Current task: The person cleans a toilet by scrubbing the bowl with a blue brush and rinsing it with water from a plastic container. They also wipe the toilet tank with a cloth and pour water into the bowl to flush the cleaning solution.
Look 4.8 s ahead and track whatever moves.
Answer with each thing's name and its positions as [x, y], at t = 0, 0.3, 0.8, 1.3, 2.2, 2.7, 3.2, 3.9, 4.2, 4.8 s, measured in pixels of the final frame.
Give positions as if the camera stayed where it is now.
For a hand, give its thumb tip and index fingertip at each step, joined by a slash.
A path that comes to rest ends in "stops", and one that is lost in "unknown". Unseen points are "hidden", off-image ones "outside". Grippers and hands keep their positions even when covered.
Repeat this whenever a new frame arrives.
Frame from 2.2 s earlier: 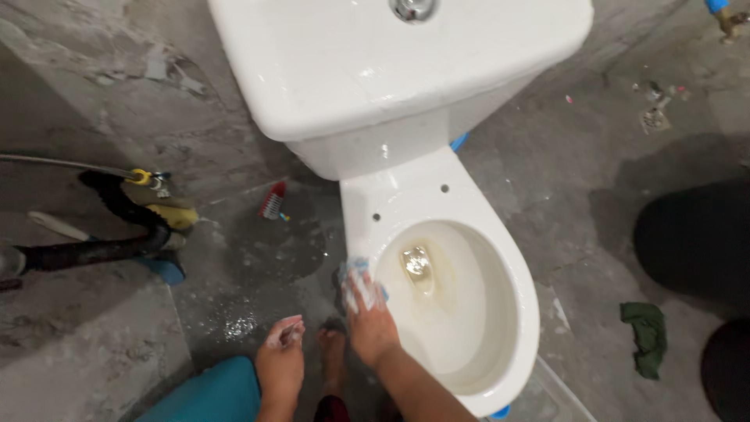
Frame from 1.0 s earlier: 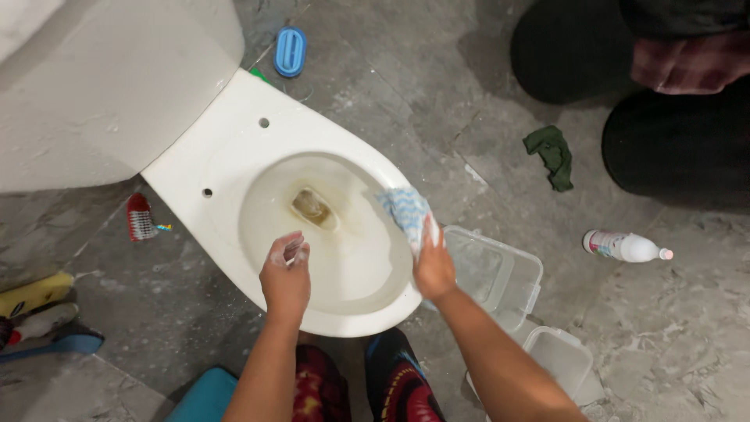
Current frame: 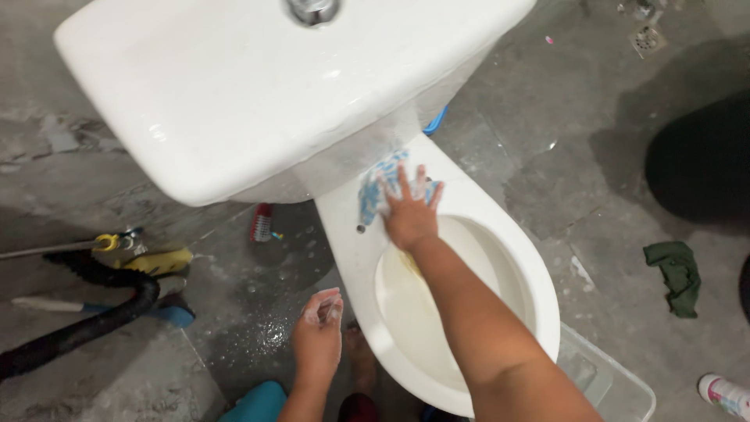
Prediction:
blue and white striped cloth: [382, 185] [336, 259] [363, 300] outside outside stops
blue toilet brush with white handle: [100, 308] [100, 308] [100, 308] [100, 308] [100, 308] [100, 308] [150, 292] [152, 263] [160, 271] [172, 347]
left hand: [338, 302]/[335, 294] [319, 315]/[317, 306] [326, 343]/[321, 328] [257, 382]/[246, 364] [157, 334]/[155, 333] [138, 279]/[111, 270] [93, 260]/[79, 254] [113, 230]/[101, 222] [115, 241]/[96, 235] [203, 339]/[192, 338]
right hand: [380, 211]/[379, 177] [342, 299]/[331, 286] [363, 322]/[351, 302] [73, 78]/outside [184, 342]/[180, 326] [204, 312]/[200, 301] [197, 311]/[193, 300] [201, 283]/[198, 273] [215, 280]/[215, 271] [259, 322]/[262, 336]

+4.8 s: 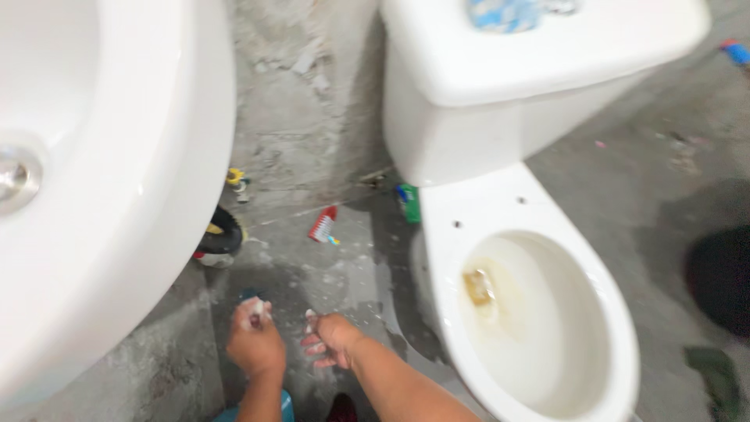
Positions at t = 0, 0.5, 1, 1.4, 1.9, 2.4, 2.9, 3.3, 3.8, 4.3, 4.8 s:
blue toilet brush with white handle: [251, 300] outside outside [620, 412] [572, 368] [544, 370] [587, 301] [566, 290] [591, 287] [518, 355] [521, 342]
left hand: [266, 308]/[257, 304] outside outside [573, 264]/[565, 238] [517, 333]/[506, 317] [498, 330]/[490, 317] [472, 303]/[465, 294] [446, 300]/[440, 292] [439, 296]/[433, 290] [436, 301]/[431, 295] [431, 316]/[425, 310]
right hand: [310, 314]/[304, 331] outside outside outside outside outside [633, 370]/[610, 336] [617, 356]/[596, 336] [651, 359]/[617, 322] [522, 414]/[516, 412] [514, 414]/[506, 409]

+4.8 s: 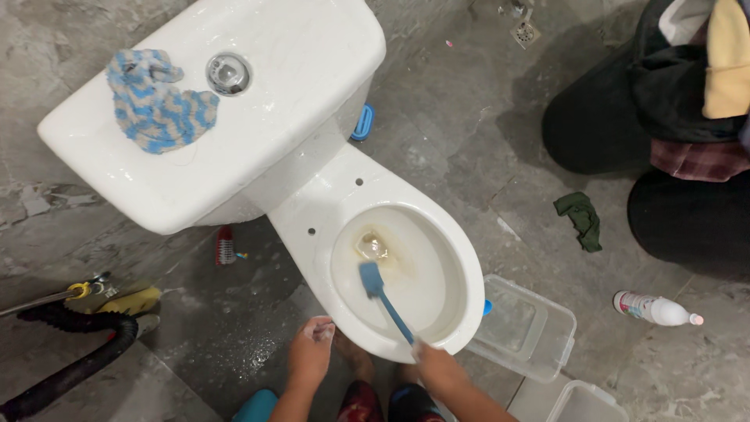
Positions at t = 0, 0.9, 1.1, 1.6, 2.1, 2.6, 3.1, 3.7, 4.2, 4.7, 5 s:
blue toilet brush with white handle: [397, 320] [390, 291] [382, 293] [376, 299] [373, 306] [361, 291] [379, 249] [375, 248] [367, 266] [453, 320] [468, 313]
left hand: [331, 328]/[328, 322] [322, 330]/[320, 323] [323, 328]/[319, 323] [320, 323]/[317, 318] [318, 325]/[315, 321] [318, 331]/[315, 326] [313, 333]/[310, 326] [311, 332]/[310, 325] [317, 330]/[314, 324] [320, 334]/[319, 329] [317, 340]/[315, 334]
right hand: [420, 356]/[419, 350] [401, 321]/[399, 327] [396, 312]/[392, 322] [394, 319]/[382, 329] [395, 328]/[380, 340] [374, 309]/[358, 317] [380, 264]/[397, 267] [371, 256]/[386, 259] [354, 300]/[358, 296] [492, 360]/[482, 327] [506, 348]/[495, 321]

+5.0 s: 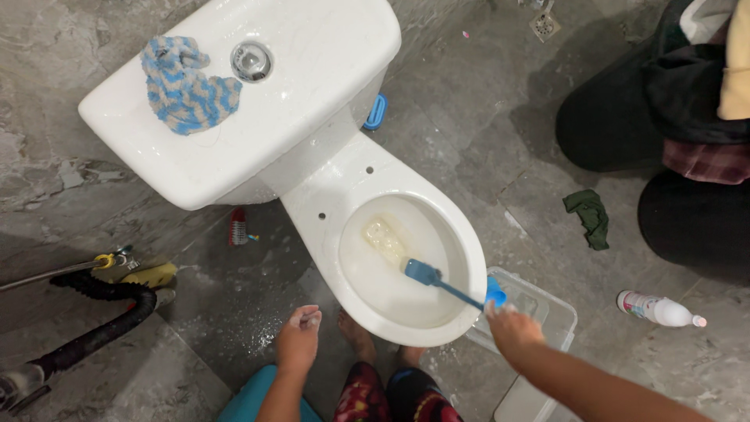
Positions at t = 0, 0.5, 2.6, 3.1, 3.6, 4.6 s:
blue toilet brush with white handle: [463, 297] [390, 318] [465, 249] [433, 264] [437, 265] [443, 304]
left hand: [316, 316]/[315, 311] [310, 328]/[308, 323] [303, 327]/[302, 322] [303, 313]/[301, 307] [314, 326]/[312, 322] [315, 329]/[313, 326]
right hand: [498, 330]/[489, 305] [428, 362]/[423, 337] [506, 268]/[505, 259] [458, 282]/[459, 278] [468, 280]/[469, 280] [473, 344]/[473, 327]

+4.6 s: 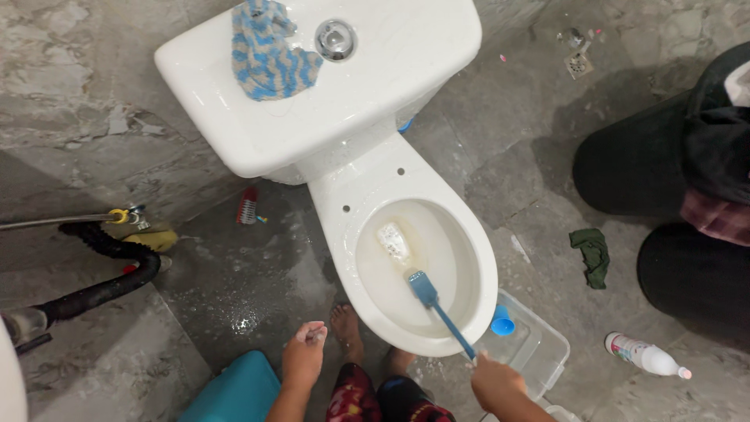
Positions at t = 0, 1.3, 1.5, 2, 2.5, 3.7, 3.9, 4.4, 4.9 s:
blue toilet brush with white handle: [454, 329] [443, 282] [468, 299] [468, 274] [475, 259] [453, 326] [449, 296] [442, 278] [435, 297]
left hand: [324, 330]/[321, 325] [342, 326]/[339, 323] [342, 325]/[339, 322] [339, 328]/[337, 324] [332, 326]/[330, 324] [335, 333]/[332, 329] [332, 336]/[330, 332] [325, 358]/[321, 354] [347, 356]/[343, 352]
right hand: [480, 377]/[481, 360] [466, 311]/[474, 318] [484, 332]/[495, 335] [493, 308]/[502, 307] [508, 292]/[517, 292] [449, 361]/[438, 373] [431, 338]/[432, 342] [446, 332]/[459, 325] [472, 328]/[474, 310]

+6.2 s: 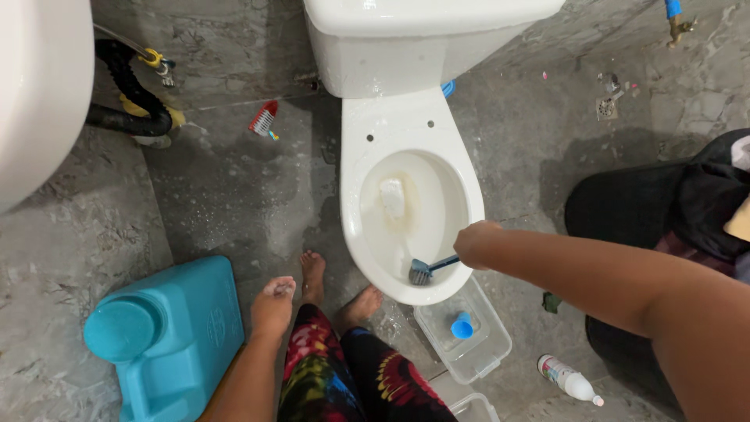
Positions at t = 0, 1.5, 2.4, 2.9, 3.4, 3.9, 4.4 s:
blue toilet brush with white handle: [446, 261] [473, 208] [421, 252] [410, 253] [432, 264] [439, 268] [439, 272]
left hand: [293, 287]/[291, 284] [323, 271]/[320, 269] [321, 279]/[318, 278] [319, 279]/[316, 277] [311, 273]/[308, 271] [310, 254]/[307, 254] [308, 253]/[306, 252]
right hand: [489, 264]/[480, 258] [498, 233]/[487, 211] [431, 285]/[431, 288] [417, 282]/[416, 287] [447, 301]/[447, 284] [462, 311]/[456, 283] [460, 317]/[456, 290]

